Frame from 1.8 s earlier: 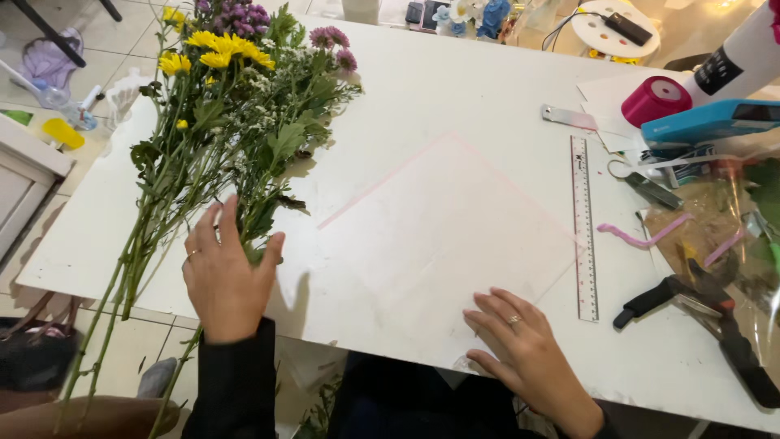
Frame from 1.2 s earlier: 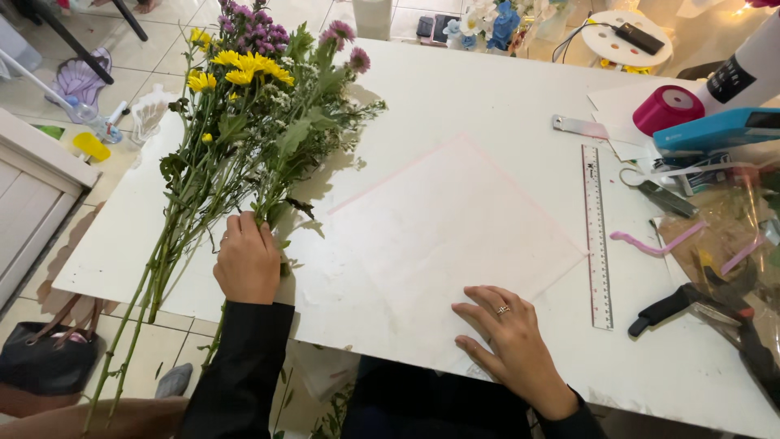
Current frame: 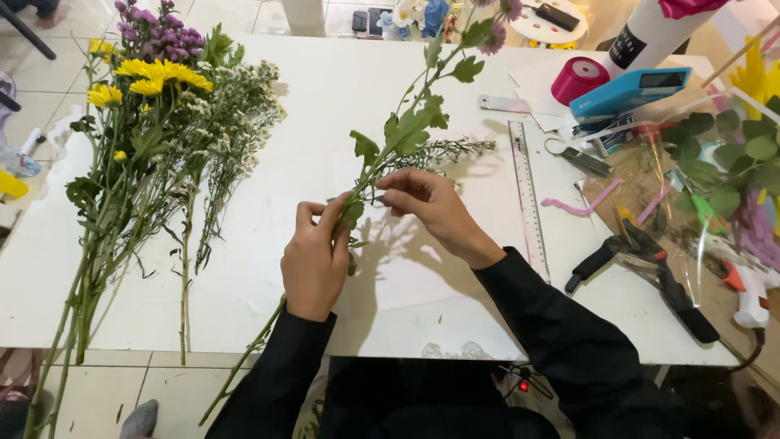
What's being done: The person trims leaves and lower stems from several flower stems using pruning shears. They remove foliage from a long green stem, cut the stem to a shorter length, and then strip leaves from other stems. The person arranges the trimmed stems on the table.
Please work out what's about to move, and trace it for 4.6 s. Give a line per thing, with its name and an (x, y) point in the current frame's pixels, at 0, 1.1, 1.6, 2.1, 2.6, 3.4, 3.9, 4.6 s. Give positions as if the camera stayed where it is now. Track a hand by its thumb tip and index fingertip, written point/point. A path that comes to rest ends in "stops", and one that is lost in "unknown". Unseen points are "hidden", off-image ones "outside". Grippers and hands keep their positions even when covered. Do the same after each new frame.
pink chrysanthemum stem: (363, 183) (341, 182) (349, 123) (417, 147) (401, 147) (360, 149) (334, 139) (392, 130)
short white aster sprig: (420, 156) (402, 168) (378, 180) (378, 180) (378, 180) (340, 169) (287, 170) (295, 167)
dark wilted leaf: hidden hidden (382, 100) (407, 70) (439, 94) (392, 114) (362, 108) (417, 61)
left hand: (346, 229)/(351, 202) (324, 231)/(327, 232) (347, 142)/(360, 132) (439, 176)/(437, 174) (401, 181)/(405, 180) (355, 200)/(367, 192) (338, 194)/(351, 182) (400, 175)/(406, 161)
right hand: (386, 200)/(381, 189) (367, 224)/(361, 218) (414, 205)/(409, 185) (456, 147)/(461, 113) (453, 187)/(448, 174) (375, 196)/(371, 176) (336, 157)/(311, 147) (420, 159)/(433, 115)

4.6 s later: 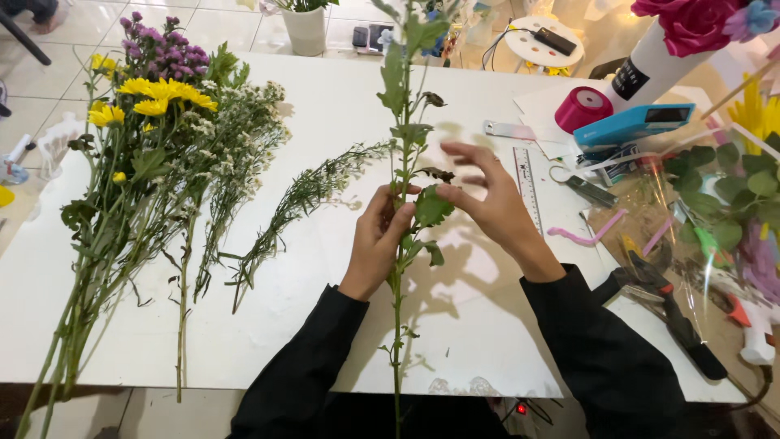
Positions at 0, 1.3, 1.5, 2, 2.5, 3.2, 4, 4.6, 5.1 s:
pink chrysanthemum stem: (405, 165) (371, 161) (364, 152) (337, 150) (388, 153) (396, 155) (404, 165) (409, 167) (397, 160)
bunch of loose green leaves: hidden hidden hidden (471, 311) (426, 250) (460, 234) (494, 217) (447, 226) (420, 279)
dark wilted leaf: (433, 99) (374, 82) (360, 77) (327, 80) (360, 77) (413, 73) (412, 84) (416, 92) (407, 89)
left hand: (413, 211)/(418, 196) (380, 174)/(382, 168) (376, 162)/(377, 158) (345, 154)/(350, 148) (389, 167)/(400, 155) (400, 173)/(414, 164) (411, 183)/(417, 173) (417, 185)/(419, 178) (406, 184)/(411, 174)
right hand: (434, 196)/(446, 150) (404, 314)/(429, 284) (431, 278)/(436, 279) (470, 318)/(468, 326) (416, 239)/(411, 253) (420, 267)/(424, 267) (493, 231)/(482, 245) (435, 239)/(448, 251) (412, 302)/(432, 296)

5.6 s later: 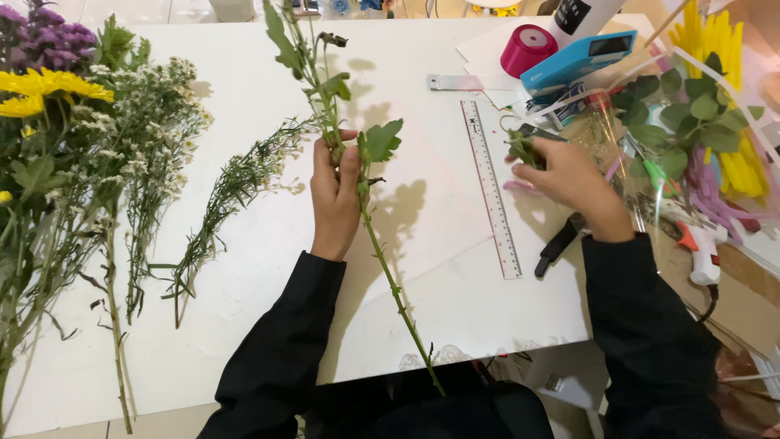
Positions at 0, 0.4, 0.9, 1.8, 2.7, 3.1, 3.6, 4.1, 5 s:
pink chrysanthemum stem: (333, 132) (329, 131) (370, 120) (359, 118) (355, 119) (355, 123) (355, 114) (354, 122) (347, 108)
clear cellophane sheet: (640, 152) (640, 152) (640, 152) (640, 152) (623, 161) (595, 166) (578, 162) (582, 169) (582, 169)
bunch of loose green leaves: (524, 146) (523, 140) (523, 140) (511, 124) (519, 130) (575, 78) (565, 105) (500, 195) hidden
dark wilted leaf: (333, 39) (323, 27) (336, 23) (360, 17) (310, 21) (302, 30) (308, 18) (300, 18) (293, 14)
left hand: (347, 156)/(351, 144) (340, 152)/(345, 134) (388, 160)/(384, 116) (372, 159)/(368, 118) (374, 159)/(364, 119) (375, 161)/(364, 119) (374, 163)/(364, 120) (377, 166)/(365, 121) (366, 150)/(357, 117)
right hand: (513, 179)/(519, 165) (422, 283)/(417, 260) (409, 300)/(408, 298) (510, 139)/(503, 116) (523, 144)/(519, 133) (566, 90)/(581, 77) (556, 116)/(577, 107) (495, 220)/(492, 201) (567, 295)/(571, 275)

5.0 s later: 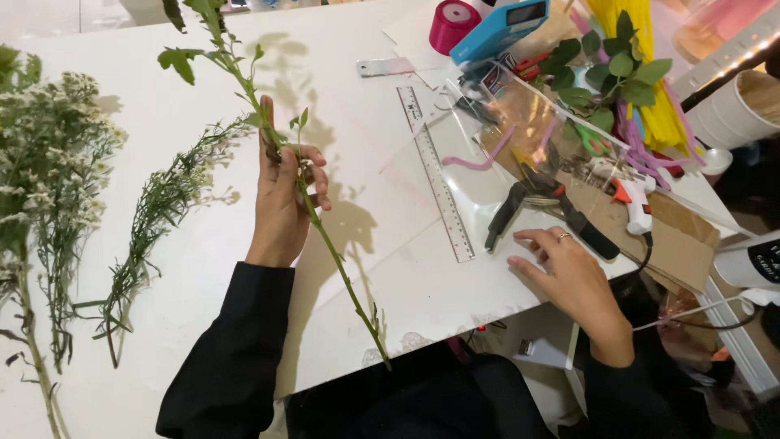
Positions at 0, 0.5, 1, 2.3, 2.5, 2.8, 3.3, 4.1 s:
pink chrysanthemum stem: (258, 110) (272, 117) (281, 124) (277, 132) (269, 130) (263, 130) (221, 115) (135, 22)
black pruning shears: (544, 195) (544, 195) (544, 195) (534, 197) (534, 202) (548, 225) (503, 363) (342, 323)
clear cellophane sheet: (512, 146) (512, 146) (511, 122) (525, 131) (525, 131) (513, 141) (519, 126) (519, 126)
dark wilted leaf: (174, 15) (193, 28) (211, 36) (209, 61) hidden hidden hidden hidden
straight pink pipe cleaner: (547, 134) (547, 134) (547, 134) (547, 134) (547, 134) (515, 181) (494, 215) (494, 215)
left hand: (285, 151)/(274, 118) (299, 159)/(290, 123) (315, 165)/(289, 121) (312, 171)/(290, 127) (305, 168)/(284, 126) (299, 166)/(277, 125) (247, 141)/(232, 113) (146, 13)/outside
right hand: (512, 266)/(515, 247) (512, 200)/(526, 174) (558, 184)/(578, 179) (485, 231)/(543, 210) (490, 236)/(558, 201) (542, 256)/(579, 224) (570, 435)/(470, 356) (365, 385)/(323, 333)

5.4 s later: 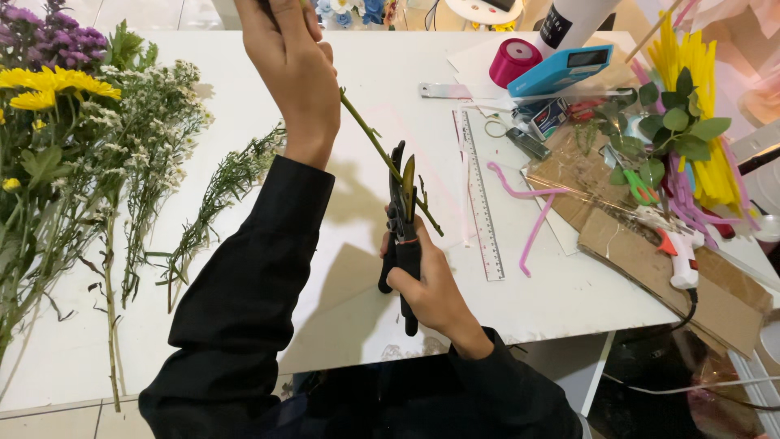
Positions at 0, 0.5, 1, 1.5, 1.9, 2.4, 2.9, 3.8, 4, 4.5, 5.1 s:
pink chrysanthemum stem: (274, 10) (401, 32) (382, 32) (315, 81) (320, 111) (320, 110) (325, 109) (349, 130) (331, 132) (333, 143) (368, 130)
black pruning shears: (402, 226) (453, 259) (476, 281) (581, 238) (544, 255) stops
short green stem piece: hidden hidden (408, 262) (408, 262) (408, 262) (378, 312) (325, 437) hidden hidden hidden hidden
small leafy shoot: hidden hidden hidden hidden hidden hidden hidden (400, 127) (428, 140) hidden hidden
dark wilted leaf: hidden hidden hidden hidden hidden hidden (305, 51) (322, 49) (317, 52) (305, 60) (355, 39)
left hand: outside (411, 15)/(415, 46) (395, 24)/(411, 33) (332, 132)/(323, 91) (332, 171)/(331, 154) (330, 173)/(331, 148) (333, 178)/(339, 147) (345, 228)/(362, 184) (325, 229)/(342, 187) (342, 245)/(341, 191) (360, 231)/(362, 178)
right hand: (396, 280)/(384, 222) (426, 316)/(427, 256) (461, 343)/(438, 269) (564, 277)/(601, 226) (457, 280)/(461, 236) (380, 326)/(376, 315) (378, 327)/(367, 298) (412, 151)/(409, 146) (440, 164)/(437, 158) (349, 312)/(346, 309) (339, 233)/(336, 231)

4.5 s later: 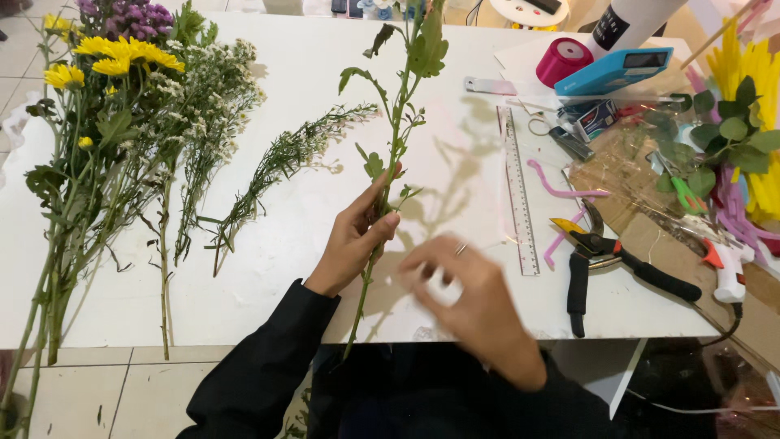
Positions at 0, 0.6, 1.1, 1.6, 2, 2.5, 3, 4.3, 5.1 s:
pink chrysanthemum stem: (397, 122) (426, 114) (420, 114) (421, 116) (429, 123) (421, 115) (400, 120) (431, 227) (433, 223)
short white aster sprig: (278, 161) (278, 161) (278, 161) (278, 161) (278, 161) (278, 161) (278, 161) (275, 152) (225, 120)
dark wilted leaf: (380, 39) (426, 20) (426, 29) (419, 31) (428, 53) (447, 53) (54, 402) stops
left hand: (397, 220)/(397, 171) (408, 213)/(416, 161) (403, 197)/(407, 171) (421, 207)/(411, 163) (424, 211)/(418, 169) (420, 207)/(412, 165) (398, 204)/(395, 161) (225, 221)/(156, 193) (187, 203)/(130, 195)
right hand: (404, 283)/(402, 280) (395, 209)/(394, 206) (368, 258)/(342, 224) (424, 28)/(431, 32) (437, 68)/(439, 57) (467, 65)/(471, 57) (323, 426)/(305, 414) (412, 251)/(415, 258) (415, 251)/(417, 258)

